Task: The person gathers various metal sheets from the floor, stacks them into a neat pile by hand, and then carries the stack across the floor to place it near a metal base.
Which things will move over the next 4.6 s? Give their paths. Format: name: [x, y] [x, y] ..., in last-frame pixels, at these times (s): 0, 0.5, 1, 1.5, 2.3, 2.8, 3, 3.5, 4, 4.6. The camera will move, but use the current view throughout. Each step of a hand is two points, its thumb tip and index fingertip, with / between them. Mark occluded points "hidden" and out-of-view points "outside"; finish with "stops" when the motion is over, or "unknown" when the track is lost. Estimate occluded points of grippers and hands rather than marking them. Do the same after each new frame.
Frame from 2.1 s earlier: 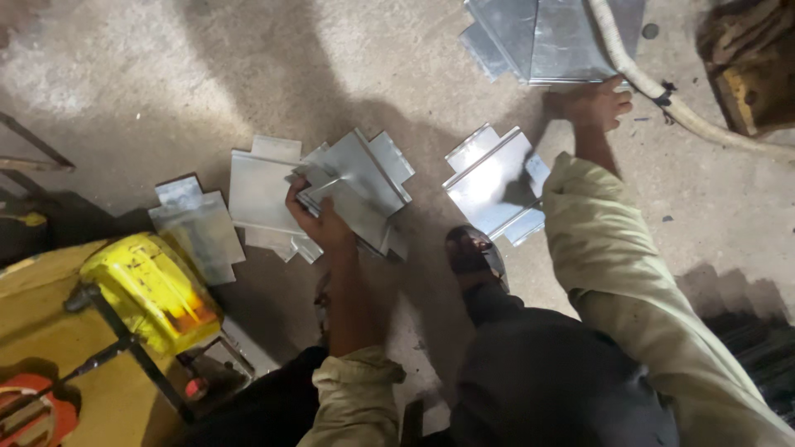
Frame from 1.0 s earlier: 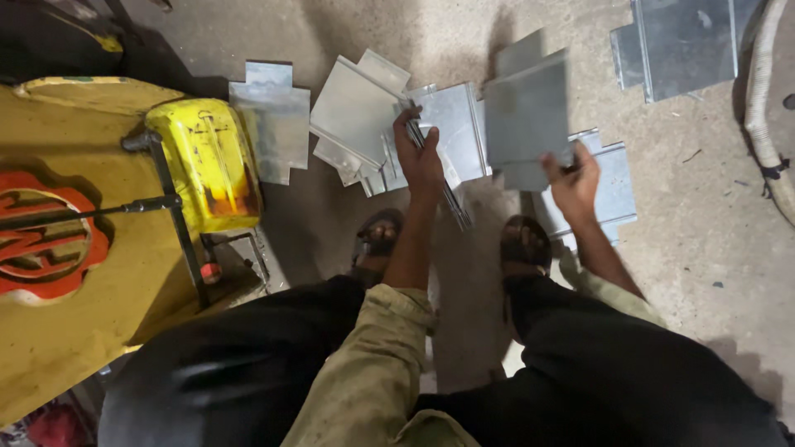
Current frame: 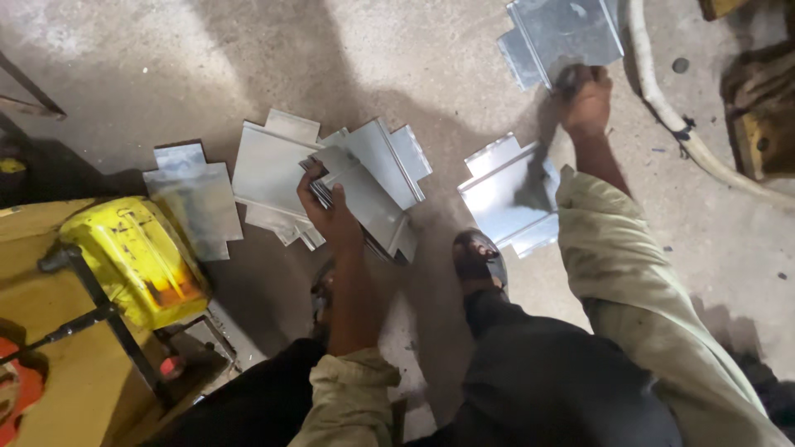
stack of metal sheets: [358, 205] [362, 195] [361, 202] [378, 209] [356, 215] [355, 212] [351, 217] [353, 218] [359, 216] [357, 213]
tabbed metal sheet: [566, 35] [560, 28] [459, 50] [385, 184] hidden hidden hidden hidden hidden hidden
tabbed metal sheet: [512, 196] [512, 196] [512, 196] [512, 196] [505, 194] [501, 198] [499, 196] [492, 204] [425, 189] hidden
left hand: [341, 190]/[318, 169] [342, 192]/[320, 172] [348, 187]/[329, 172] [363, 179]/[339, 164] [340, 202]/[336, 174] [332, 206]/[326, 181] [331, 201]/[325, 181] [334, 201]/[322, 177] [340, 195]/[326, 172] [335, 185]/[309, 163]
right hand: [551, 97]/[569, 70] [534, 54]/[521, 1] [489, 37]/[491, 32] [389, 151]/[396, 149] [487, 170]/[512, 146] [510, 169]/[532, 151] [509, 164]/[531, 149] [498, 165]/[511, 161] [452, 169]/[460, 160] [422, 271]/[412, 220]

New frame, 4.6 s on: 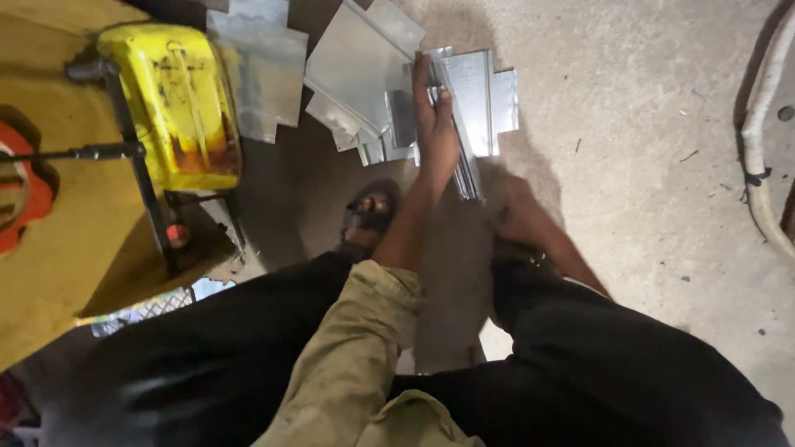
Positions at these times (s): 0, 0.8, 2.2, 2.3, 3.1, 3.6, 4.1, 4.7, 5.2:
stack of metal sheets: [456, 130] [451, 148] outside outside [787, 407] outside outside outside [770, 374]
left hand: [448, 90]/[425, 55] [411, 42]/[432, 60] outside outside outside outside outside outside [642, 89]/[629, 77]
right hand: [487, 216]/[496, 161] [476, 192]/[485, 160] outside outside [771, 445]/[729, 416] [784, 442]/outside outside/[791, 412] outside/[785, 407] outside

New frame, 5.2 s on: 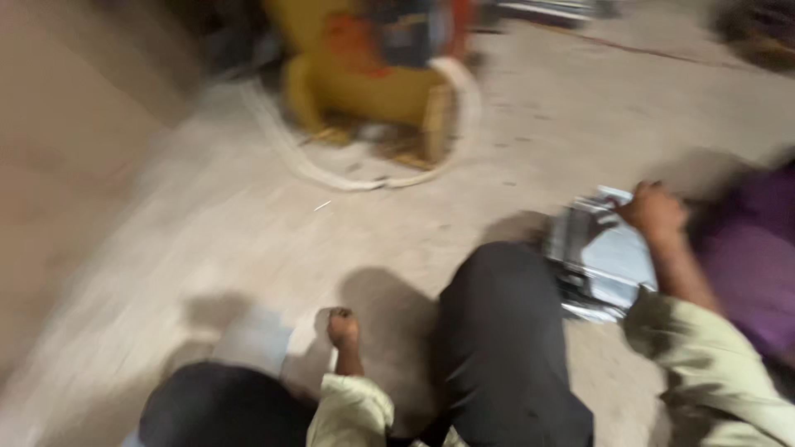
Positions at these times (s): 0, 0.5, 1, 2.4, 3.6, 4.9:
tabbed metal sheet: hidden [283, 356] [279, 364] [317, 315] [291, 354] outside
left hand: [348, 305]/[342, 307] [317, 382]/[322, 383] [273, 424]/[267, 431] [278, 365]/[247, 367] [265, 400]/[245, 410] outside
right hand: [610, 202]/[643, 194] [277, 145]/[275, 129] [307, 353]/[316, 348] [346, 306]/[349, 294] [305, 322]/[300, 316] [236, 435]/[227, 426]

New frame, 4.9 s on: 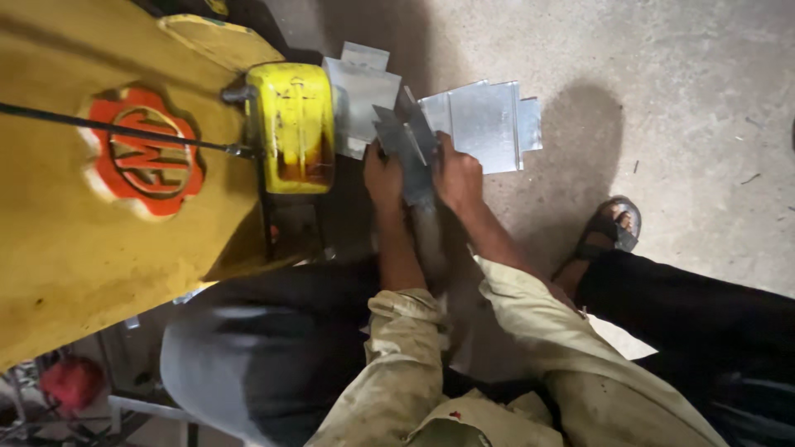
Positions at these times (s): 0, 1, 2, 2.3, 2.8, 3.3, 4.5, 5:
tabbed metal sheet: [470, 127] [451, 130] hidden hidden hidden hidden hidden hidden
tabbed metal sheet: [503, 127] [503, 127] [503, 127] [453, 119] [469, 144] [408, 152] hidden hidden
small stack of metal sheets: [402, 155] [394, 157] [397, 173] [399, 167] [402, 173] [408, 175] outside outside
left hand: [393, 150]/[382, 136] [389, 155]/[364, 122] [377, 144]/[359, 129] [373, 144]/[367, 133] [374, 136]/[378, 132] [369, 138]/[384, 127] outside outside
right hand: [436, 151]/[439, 132] [491, 132]/[528, 111] [476, 192]/[451, 162] [461, 132]/[458, 72] [480, 124]/[485, 117] [427, 150]/[434, 145] outside outside

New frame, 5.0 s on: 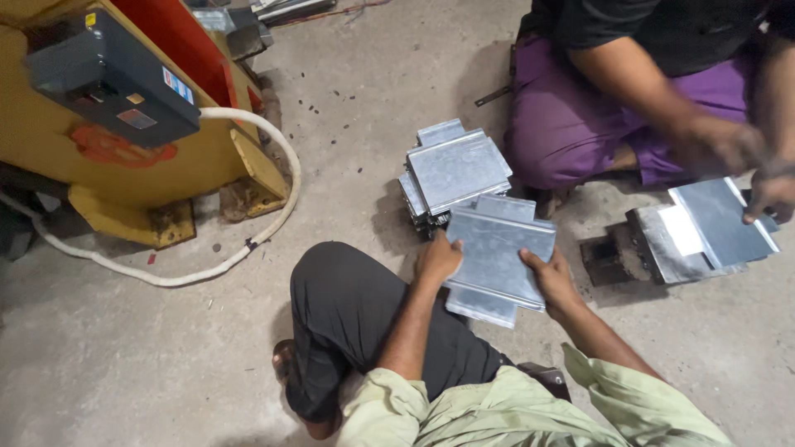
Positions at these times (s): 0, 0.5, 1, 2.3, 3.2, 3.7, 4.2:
small stack of metal sheets: [499, 258] [487, 222] [489, 213] hidden hidden hidden hidden
left hand: [460, 242]/[442, 235] [451, 237]/[441, 223] [454, 238]/[442, 220] outside outside outside outside
right hand: [523, 252]/[529, 240] [518, 201]/[526, 196] [523, 188]/[525, 175] [325, 394]/[316, 375] outside outside outside

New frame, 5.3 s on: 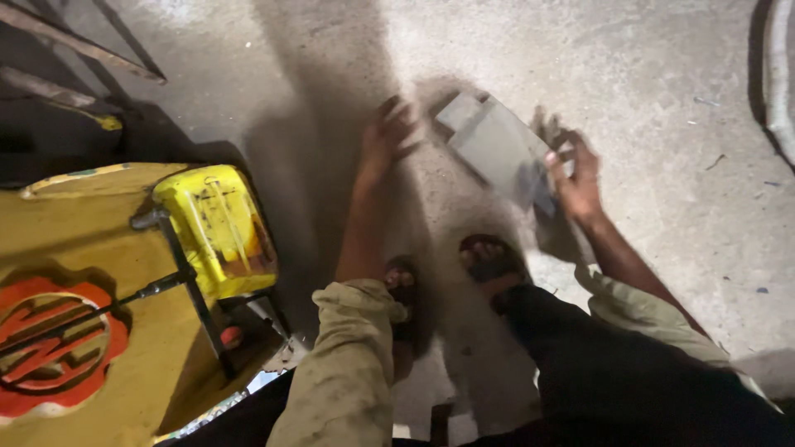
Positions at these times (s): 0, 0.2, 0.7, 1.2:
flat notched metal sheet: [499, 149] [492, 169] [499, 166] [516, 158]
left hand: [396, 118]/[395, 100] [394, 152]/[390, 145] [465, 201]/[447, 192] [466, 176]/[458, 167]
right hand: [548, 156]/[558, 135] [584, 172]/[610, 145] [538, 189]/[561, 153] [580, 170]/[586, 165]

